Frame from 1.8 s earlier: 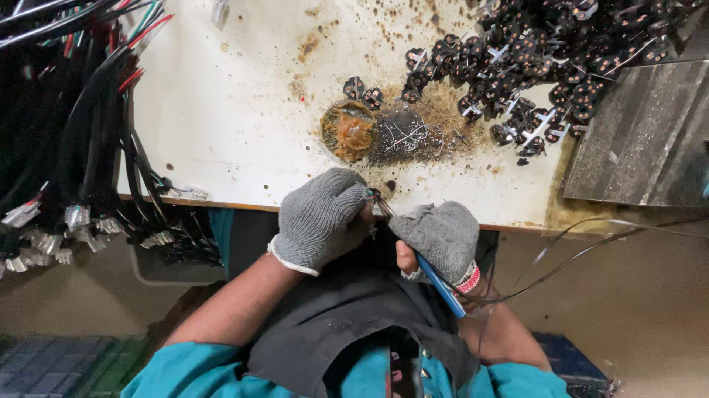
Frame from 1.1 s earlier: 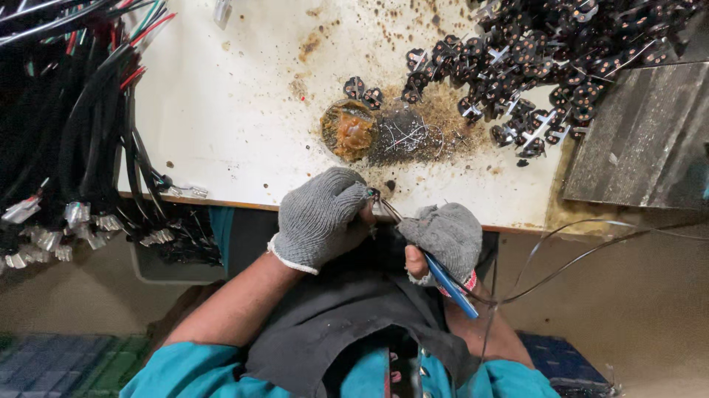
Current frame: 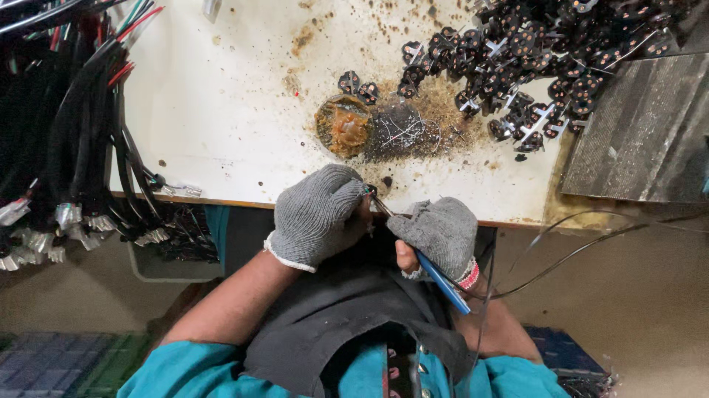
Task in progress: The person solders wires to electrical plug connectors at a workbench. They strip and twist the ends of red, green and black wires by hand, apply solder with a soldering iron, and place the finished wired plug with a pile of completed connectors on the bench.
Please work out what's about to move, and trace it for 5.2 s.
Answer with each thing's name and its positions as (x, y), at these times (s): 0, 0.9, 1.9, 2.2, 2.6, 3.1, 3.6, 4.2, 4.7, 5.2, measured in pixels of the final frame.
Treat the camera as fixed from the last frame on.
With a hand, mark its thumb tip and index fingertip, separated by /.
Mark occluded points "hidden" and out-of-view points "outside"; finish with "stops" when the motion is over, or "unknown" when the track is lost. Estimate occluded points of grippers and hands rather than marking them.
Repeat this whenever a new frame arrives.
blue-handled soldering iron: (421, 256) (524, 192) (521, 179) (434, 231) (410, 232) (419, 202) (403, 218) (424, 215) (430, 210) (424, 222)
round black plug connector: hidden hidden (493, 161) (402, 207) (380, 212) (401, 172) (388, 179) (397, 179) stops
right hand: (398, 247)/(388, 229) (494, 165)/(531, 155) (472, 150)/(515, 143) (408, 215)/(409, 208) (388, 215)/(387, 210) (399, 179)/(403, 173) (384, 202)/(379, 201) (392, 190)/(398, 187) (395, 186)/(405, 182) (369, 227)/(392, 188)

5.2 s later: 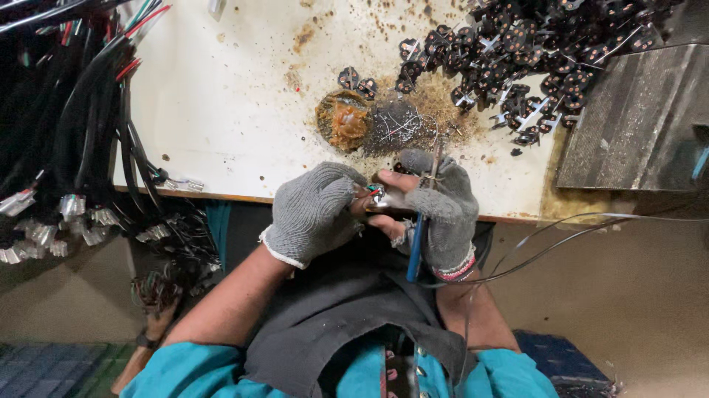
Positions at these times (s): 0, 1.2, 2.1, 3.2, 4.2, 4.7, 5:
blue-handled soldering iron: (423, 210) (425, 207) (422, 198) (434, 261) (433, 256) (451, 190) (442, 188)
black cable with soldered plug: (374, 192) outside outside hidden hidden hidden hidden
round black plug connector: (401, 168) (392, 174) stops
black cable with red and green wire ends: hidden hidden (145, 99) (356, 247) (349, 244) (281, 134) (291, 118)
left hand: (368, 205)/(357, 191) outside (157, 126)/(131, 123) (352, 267)/(357, 241) (368, 252)/(357, 243) (310, 141)/(296, 139) (316, 129)/(304, 127)
right hand: (369, 216)/(391, 177) (409, 188)/(410, 176) (395, 184)/(399, 162) (381, 253)/(386, 250) (380, 251)/(383, 248) (415, 171)/(441, 167) (403, 169)/(416, 172)

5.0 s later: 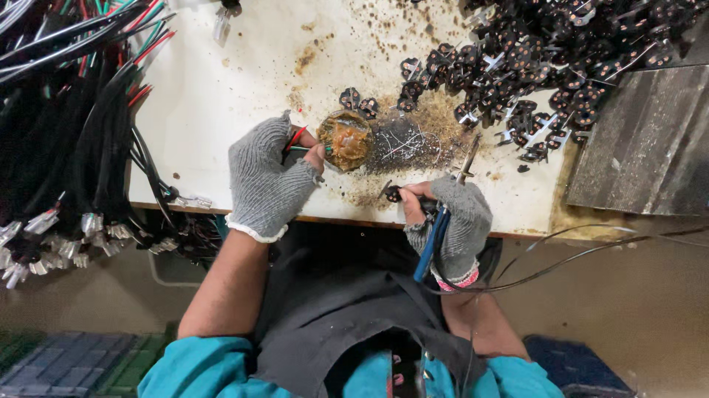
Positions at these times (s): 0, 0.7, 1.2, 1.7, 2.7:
blue-handled soldering iron: (445, 210) (410, 230) (434, 251) (429, 266) (422, 267)
round black plug connector: (392, 193) (376, 208) stops
black cable with red and green wire ends: (295, 142) (318, 216) (361, 218) (365, 218) (370, 217)
left hand: (319, 152)/(308, 149) (343, 216)/(333, 218) (364, 222)/(363, 216) (367, 224)/(362, 215) (368, 217)/(361, 214)
right hand: (406, 190)/(419, 194) (375, 222)/(391, 208) (402, 259)/(420, 217) (400, 258)/(409, 245) (401, 257)/(398, 250)

